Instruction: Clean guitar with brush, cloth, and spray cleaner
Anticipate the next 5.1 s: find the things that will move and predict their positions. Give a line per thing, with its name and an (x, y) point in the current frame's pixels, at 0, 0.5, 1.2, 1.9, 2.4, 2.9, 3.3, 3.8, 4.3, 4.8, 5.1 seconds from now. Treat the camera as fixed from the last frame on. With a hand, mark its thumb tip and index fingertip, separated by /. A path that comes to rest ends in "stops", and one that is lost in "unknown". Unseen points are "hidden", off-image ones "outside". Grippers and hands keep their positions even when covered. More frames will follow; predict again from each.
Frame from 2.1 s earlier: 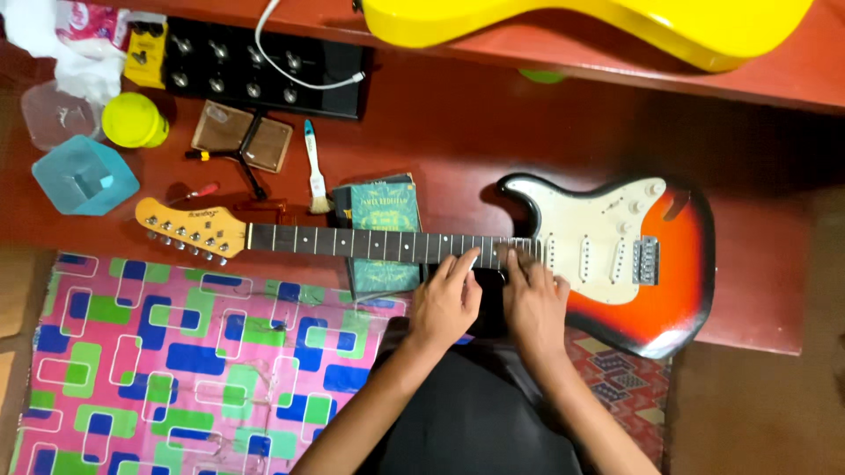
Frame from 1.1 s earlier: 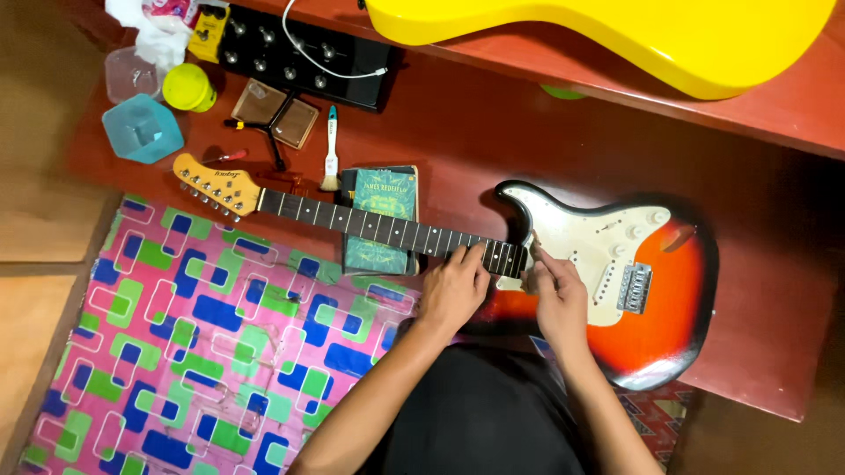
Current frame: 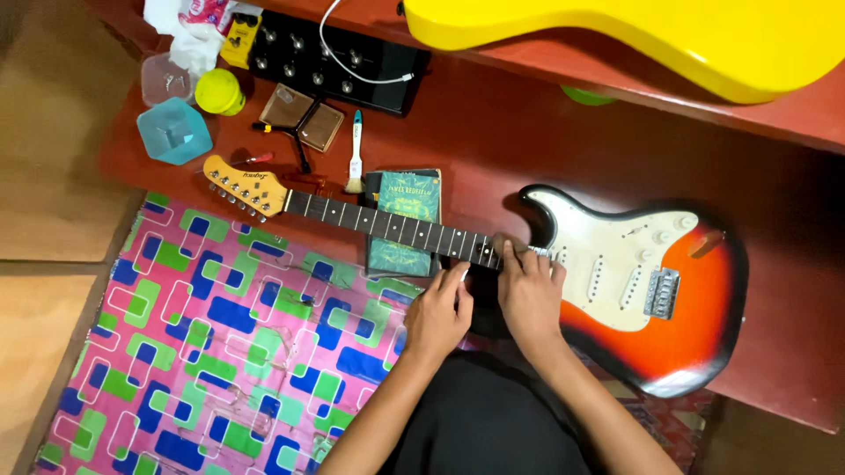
small white spray bottle: (463, 274) (430, 265) (416, 259) hidden hidden hidden (410, 246) (392, 241) (380, 253) (365, 265) (381, 245)
small brown cloth: (506, 245) (490, 248) (482, 234) (493, 282) (483, 226) (466, 217) (464, 231) (460, 237) (439, 234) (429, 221) (432, 218)
left hand: (462, 289)/(471, 264) (426, 276)/(440, 255) (413, 269)/(426, 247) (458, 256)/(470, 236) (446, 247)/(451, 232) (431, 240)/(434, 227) (410, 256)/(414, 235) (390, 251)/(400, 230) (377, 263)/(389, 243) (363, 277)/(375, 252) (377, 256)/(391, 231)
right hand: (508, 272)/(507, 246) (487, 283)/(489, 252) (472, 264)/(479, 230) (488, 306)/(490, 278) (496, 243)/(491, 219) (480, 230)/(468, 208) (469, 258)/(465, 230) (460, 266)/(460, 239) (429, 271)/(437, 237) (427, 249)/(431, 221) (428, 248)/(433, 219)

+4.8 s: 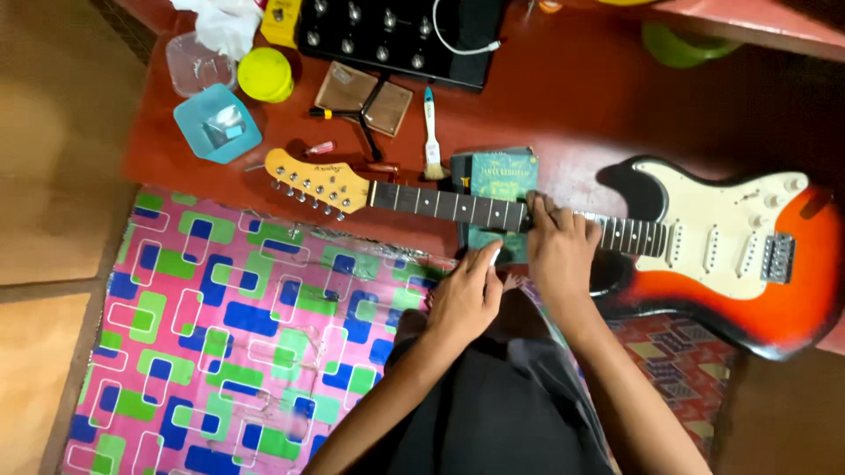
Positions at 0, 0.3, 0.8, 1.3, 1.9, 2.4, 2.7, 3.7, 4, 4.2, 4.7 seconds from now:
small white spray bottle: (494, 257) (510, 233) hidden hidden (480, 246) (447, 244) (433, 248) hidden hidden hidden hidden
small brown cloth: (536, 202) (539, 198) (586, 230) (541, 198) (528, 190) (509, 210) (500, 215) (482, 189) (482, 203) (471, 193) (462, 186)
left hand: (493, 270)/(503, 242) (508, 246)/(520, 218) (515, 231)/(521, 206) (493, 230)/(494, 208) (483, 264)/(484, 236) (447, 262)/(454, 233) (433, 265)/(440, 237) (452, 221)/(463, 194) (454, 212)/(460, 193) (439, 210)/(443, 194) (412, 211)/(413, 189)
right hand: (536, 233)/(537, 202) (536, 231)/(540, 200) (592, 263)/(586, 230) (550, 221)/(540, 194) (533, 219)/(532, 191) (511, 241)/(509, 213) (498, 245)/(498, 216) (476, 219)/(482, 185) (487, 234)/(482, 207) (479, 223)/(470, 196) (476, 221)/(465, 194)

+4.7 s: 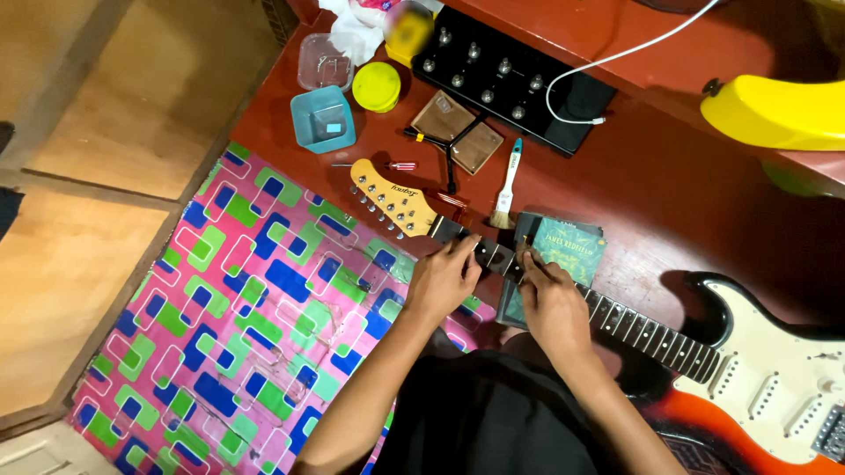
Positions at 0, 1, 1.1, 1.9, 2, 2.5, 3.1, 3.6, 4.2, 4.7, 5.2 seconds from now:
small white spray bottle: hidden (451, 273) (446, 259) (449, 220) (449, 214) (432, 198) (409, 207) (386, 189) (359, 184) (337, 180) (319, 182)
small brown cloth: (526, 251) (527, 263) (522, 266) (493, 249) (486, 252) (464, 243) (449, 219) (442, 222) (443, 210) (404, 205) (353, 169)
left hand: (470, 260)/(478, 240) (453, 281)/(467, 263) (447, 264)/(462, 247) (452, 226)/(467, 205) (452, 220)/(465, 200) (427, 207)/(443, 182) (408, 218)/(421, 190) (383, 203)/(390, 183) (366, 188)/(382, 180) (329, 190)/(345, 175) (316, 192)/(329, 174)
right hand: (528, 289)/(525, 259) (522, 292)/(529, 267) (509, 292)/(521, 266) (476, 274)/(486, 252) (469, 282)/(480, 253) (458, 274)/(461, 255) (446, 250)/(450, 235) (437, 245)/(436, 222) (438, 226)/(437, 207) (400, 223)/(400, 206) (347, 181)/(348, 167)

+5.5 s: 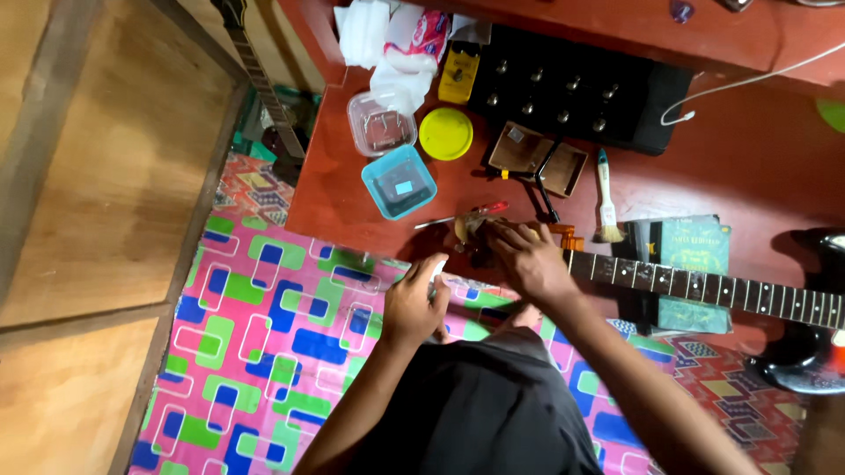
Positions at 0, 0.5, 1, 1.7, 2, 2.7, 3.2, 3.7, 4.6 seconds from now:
small white spray bottle: (437, 268) (440, 258) (420, 265) (454, 277) (459, 281) hidden hidden hidden (492, 285)
small brown cloth: (473, 231) (466, 237) (521, 217) (555, 264) (552, 262) (472, 248) (597, 255) (596, 279) (643, 300)
left hand: (439, 280)/(448, 255) (443, 271)/(449, 242) (420, 275)/(430, 252) (447, 291)/(462, 268) (453, 297)/(469, 276) (461, 295)/(470, 284) (521, 315)/(534, 291) (529, 312)/(537, 294) (498, 301)/(503, 277)
right hand: (492, 253)/(489, 245) (453, 258)/(451, 251) (523, 227)/(527, 218) (555, 287)/(553, 281) (554, 286)/(550, 279) (473, 253)/(470, 244) (617, 271)/(609, 259) (622, 286)/(615, 277) (672, 305)/(663, 298)

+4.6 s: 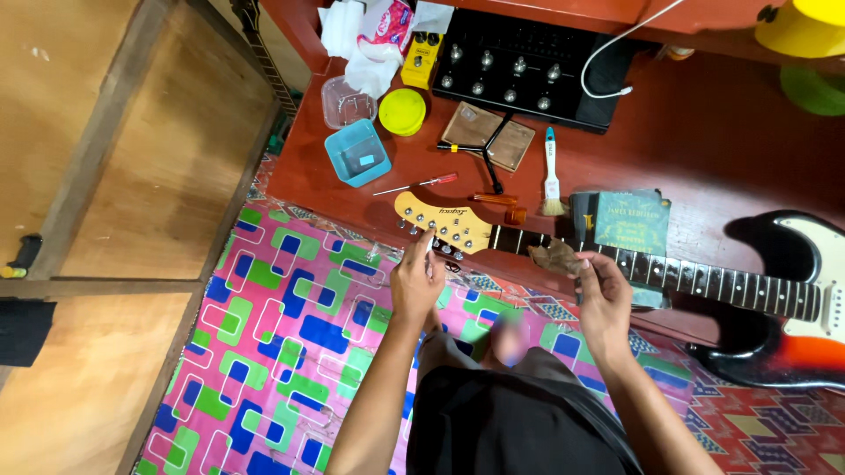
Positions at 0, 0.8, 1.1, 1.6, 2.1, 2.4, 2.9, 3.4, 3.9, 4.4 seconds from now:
small white spray bottle: (429, 245) (403, 230) (380, 214) (378, 186) (381, 193) stops
small brown cloth: (557, 257) (515, 244) (482, 259) (389, 212) (390, 215) (383, 222) (375, 236) (381, 241) (397, 233) (417, 231)
left hand: (427, 256)/(431, 233) (400, 237)/(404, 216) (375, 216)/(376, 195) (372, 182)/(369, 163) (374, 210)/(376, 204) (382, 224)/(385, 224) (376, 246)/(372, 239) (365, 244)/(362, 219) (397, 244)/(402, 229) (405, 231)/(414, 228)
right hand: (585, 263)/(576, 255) (537, 250)/(531, 241) (499, 269)/(493, 263) (391, 224)/(386, 219) (401, 218)/(400, 219) (379, 242)/(396, 220) (388, 250)/(393, 247) (379, 247)/(386, 247) (402, 226)/(408, 225) (418, 226)/(431, 214)

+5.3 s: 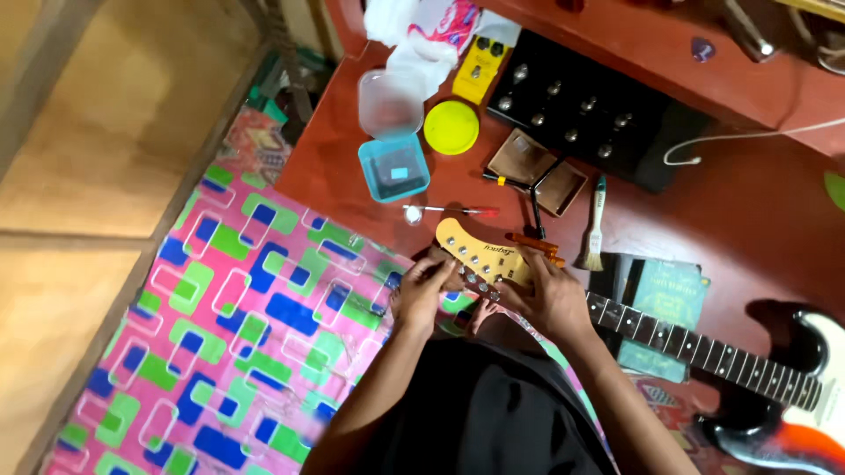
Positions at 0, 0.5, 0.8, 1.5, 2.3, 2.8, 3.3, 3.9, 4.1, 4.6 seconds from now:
small brown cloth: (446, 270) (448, 270) (455, 286) (443, 294) (453, 275) (467, 283) (472, 287) (483, 287) (470, 282) (478, 285)
left hand: (453, 261)/(445, 258) (454, 265)/(447, 264) (439, 289)/(437, 283) (437, 295)/(433, 296) (464, 280)/(461, 277) (464, 276)/(465, 268) (467, 277)/(476, 286) (480, 282)/(481, 286) (469, 283)/(474, 283) (482, 285)/(483, 288)
right hand: (499, 288)/(519, 250) (505, 295)/(522, 250) (511, 302)/(528, 255) (464, 299)/(460, 292) (464, 275)/(459, 247) (549, 272)/(562, 259) (553, 271)/(561, 290) (558, 278)/(563, 292) (560, 281)/(564, 287) (559, 278)/(564, 283)

